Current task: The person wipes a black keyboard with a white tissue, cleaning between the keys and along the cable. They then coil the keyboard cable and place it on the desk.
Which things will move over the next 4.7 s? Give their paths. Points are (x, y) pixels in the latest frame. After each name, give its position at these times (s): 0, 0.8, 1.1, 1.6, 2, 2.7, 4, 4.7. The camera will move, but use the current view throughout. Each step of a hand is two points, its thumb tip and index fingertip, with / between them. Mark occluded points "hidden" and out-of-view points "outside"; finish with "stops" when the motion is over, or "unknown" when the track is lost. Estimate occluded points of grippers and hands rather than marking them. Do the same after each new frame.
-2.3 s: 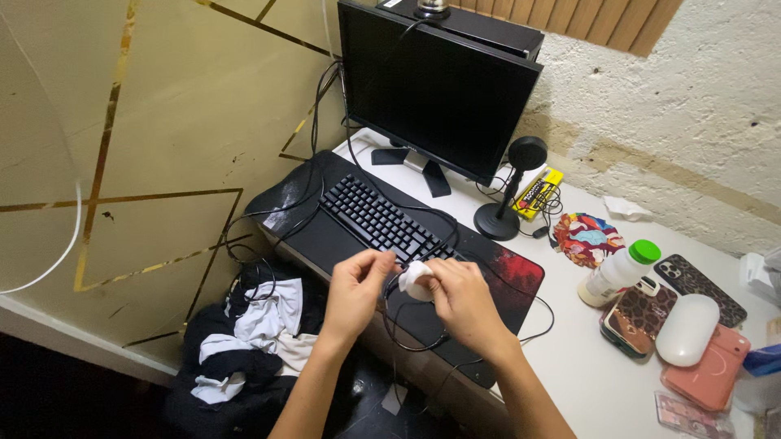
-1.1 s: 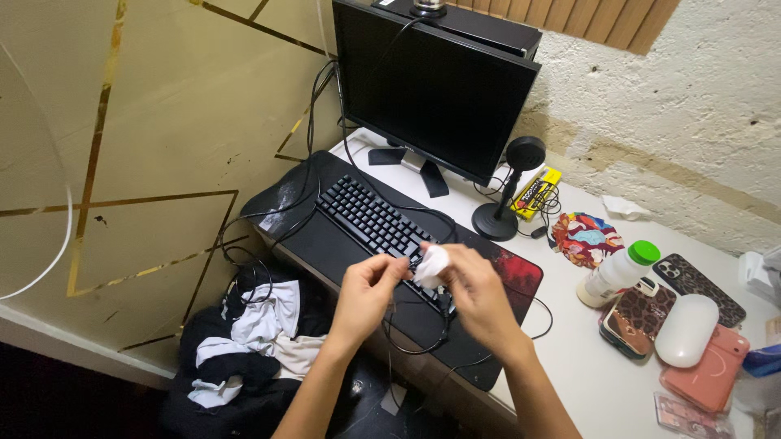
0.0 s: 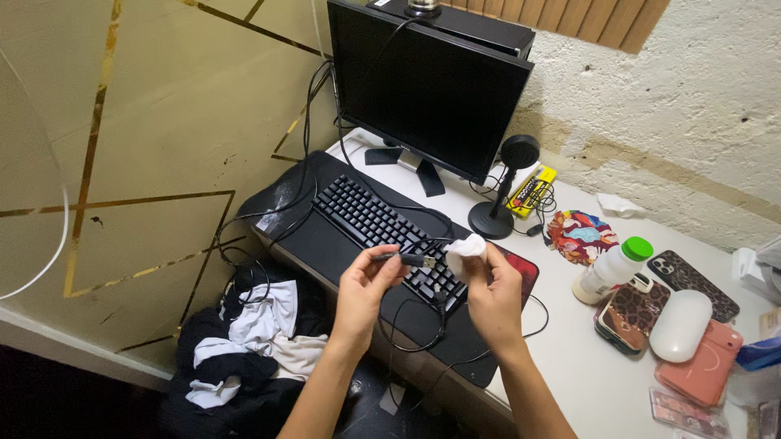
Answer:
crumpled white tissue: (464, 254) (437, 258) (413, 274) (418, 275) (429, 274) (486, 266) (421, 271) (471, 256)
thin black keyboard USB cable: (412, 259) (407, 259) (402, 253) (397, 254) (381, 254) (365, 240) (404, 265) (367, 238)
left hand: (395, 262)/(399, 252) (404, 266)/(401, 241) (406, 273)/(405, 244) (394, 260)/(385, 243) (360, 238)/(348, 225) (302, 230)/(288, 218) (407, 265)/(414, 280) (304, 222)/(321, 242)
right hand: (465, 251)/(458, 247) (444, 253)/(439, 235) (416, 275)/(413, 250) (424, 271)/(418, 257) (438, 272)/(429, 257) (498, 269)/(487, 252) (423, 277)/(417, 258) (480, 258)/(474, 245)

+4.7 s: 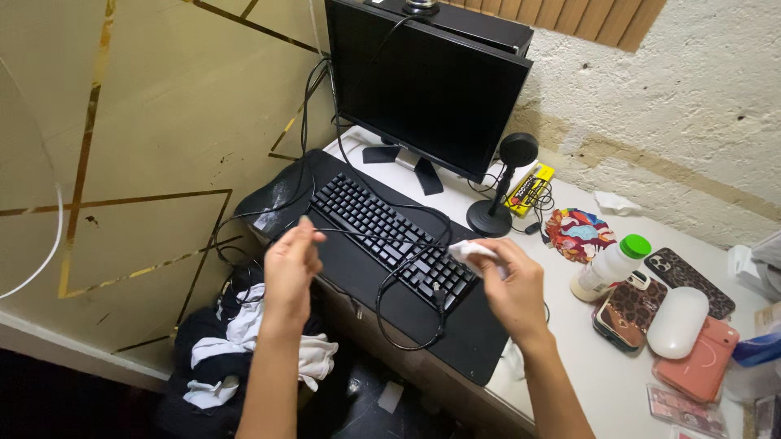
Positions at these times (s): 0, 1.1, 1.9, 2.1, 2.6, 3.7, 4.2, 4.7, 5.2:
crumpled white tissue: (470, 254) (426, 276) (471, 250) (481, 250) (483, 248) (416, 279) (429, 267) (450, 254) (462, 249)
thin black keyboard USB cable: (366, 237) (411, 260) (402, 242) (382, 237) (343, 232) (399, 271) (410, 262) (391, 248) (385, 248)
left hand: (303, 221)/(320, 241) (404, 249)/(410, 264) (357, 229)/(371, 250) (326, 224)/(343, 245) (275, 226)/(300, 237) (399, 253)/(412, 270) (406, 256)/(413, 278) (365, 242)/(370, 262) (354, 243)/(360, 263)
right hand: (479, 256)/(473, 243) (434, 280)/(426, 266) (474, 253)/(468, 242) (484, 251)/(479, 242) (490, 250)/(486, 241) (426, 280)/(415, 269) (436, 268)/(427, 256) (461, 254)/(451, 247) (465, 250)/(462, 241)

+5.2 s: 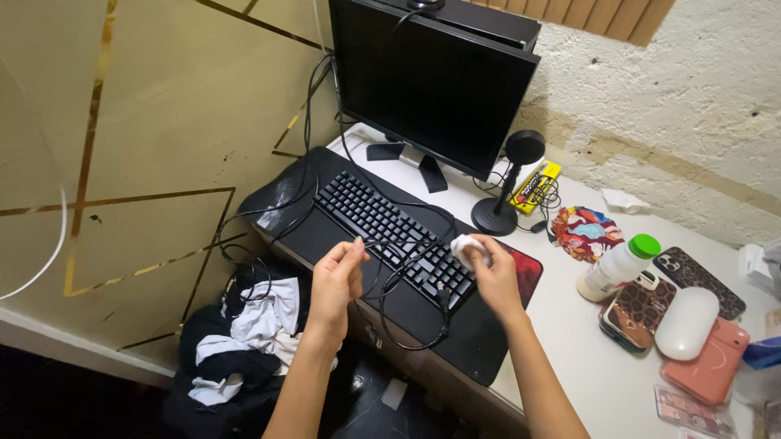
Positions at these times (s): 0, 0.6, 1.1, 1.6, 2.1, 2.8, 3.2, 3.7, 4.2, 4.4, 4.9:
crumpled white tissue: (466, 249) (535, 303) (550, 352) stops
thin black keyboard USB cable: (388, 248) (424, 269) (479, 291) (498, 273) (434, 275) (452, 247) (441, 246) (525, 199) (470, 236) (461, 262) (446, 280)
left hand: (356, 242)/(362, 262) (397, 257)/(403, 275) (447, 271)/(453, 289) (463, 251)/(471, 270) (391, 232)/(407, 240) (407, 242)/(430, 275) (412, 258)/(401, 249) (392, 250)/(387, 241) (442, 272)/(436, 282) (459, 281)/(448, 295) (431, 239)/(433, 252)
right hand: (468, 248)/(465, 239) (532, 304)/(538, 304) (553, 361)/(559, 357) (496, 342)/(507, 322) (467, 307)/(458, 312) (475, 235)/(458, 244) (472, 242)/(454, 255) (580, 208)/(559, 214) (502, 237)/(486, 254) (483, 244)/(474, 266) (471, 258)/(458, 281)

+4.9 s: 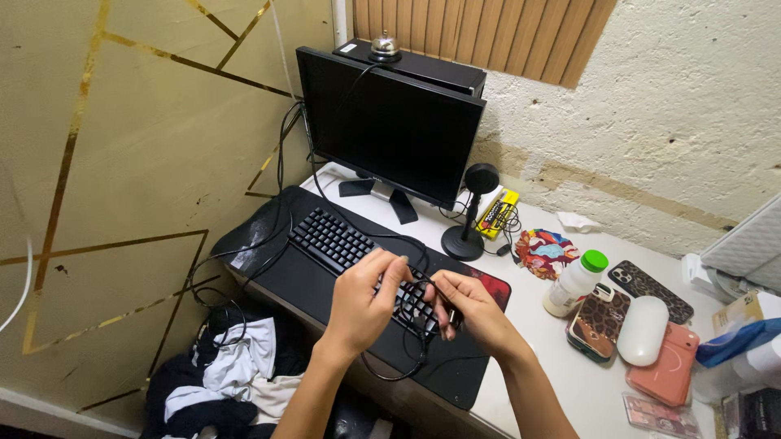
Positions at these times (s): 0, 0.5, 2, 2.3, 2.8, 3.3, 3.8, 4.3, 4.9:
thin black keyboard USB cable: (419, 299) (426, 297) (518, 228) (464, 276) (422, 314) (421, 295) (483, 256) (516, 271) (535, 307)
left hand: (402, 260)/(405, 273) (413, 281)/(422, 289) (362, 264)/(361, 269) (420, 301)/(410, 302) (423, 286)/(424, 285) (388, 268)/(387, 271) (389, 280)/(386, 285) (418, 303)/(414, 310) (422, 255)/(423, 246)
right hand: (441, 277)/(431, 300) (441, 276)/(433, 300) (573, 230)/(557, 236) (497, 248)/(479, 258) (433, 289)/(418, 310) (461, 274)/(452, 298) (533, 240)/(522, 257) (567, 262)/(555, 274) (582, 305)/(566, 314)

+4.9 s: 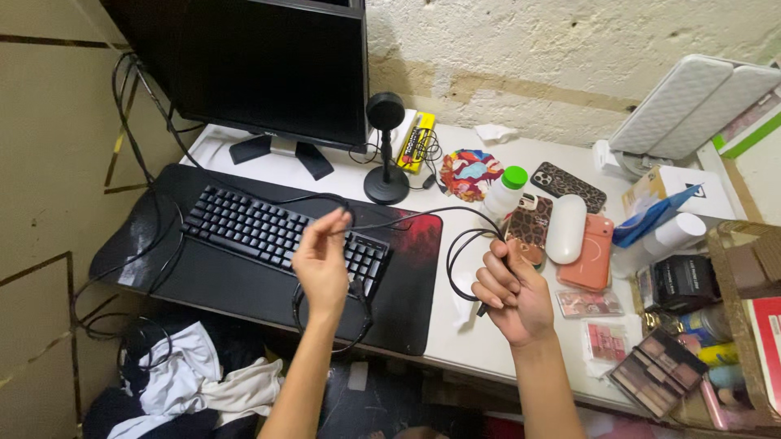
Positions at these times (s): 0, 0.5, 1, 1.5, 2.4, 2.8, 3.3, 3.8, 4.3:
thin black keyboard USB cable: (471, 254) (434, 218) (387, 229) (361, 302) (375, 249) (417, 205) (404, 229) (384, 240) (392, 216)
left hand: (341, 226)/(340, 214) (269, 229)/(271, 217) (357, 303)/(349, 305) (346, 274)/(344, 268) (333, 241)/(343, 270) (352, 253)/(356, 261) (393, 268)/(388, 269) (384, 225)/(366, 210) (380, 199)/(385, 213)
right hand: (516, 241)/(503, 256) (482, 204)/(475, 219) (410, 210)/(395, 227) (371, 261)/(365, 290) (418, 216)/(416, 241) (460, 180)/(444, 193) (422, 200)/(410, 209) (385, 213)/(390, 232) (402, 185)/(391, 204)

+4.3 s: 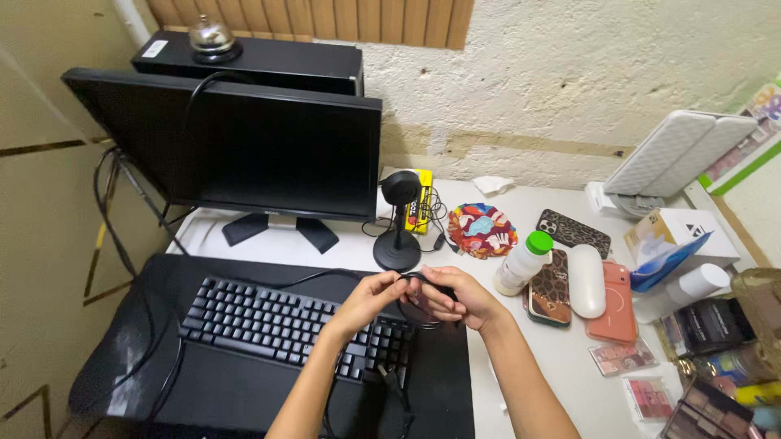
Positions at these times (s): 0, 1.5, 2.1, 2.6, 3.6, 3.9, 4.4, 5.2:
thin black keyboard USB cable: (421, 301) (401, 302) (397, 311) (404, 312) (396, 300) stops
left hand: (405, 284)/(410, 295) (402, 313)/(399, 308) (394, 302)/(382, 275) (397, 293)/(397, 304) (386, 282)/(388, 299) (386, 280)/(387, 297) (386, 280)/(392, 291) (388, 282)/(389, 287)
right hand: (428, 266)/(419, 290) (408, 256)/(406, 264) (388, 293)/(399, 310) (397, 279)/(400, 294) (424, 288)/(418, 283) (421, 293)/(418, 288) (399, 304)/(399, 298) (397, 300)/(398, 287)

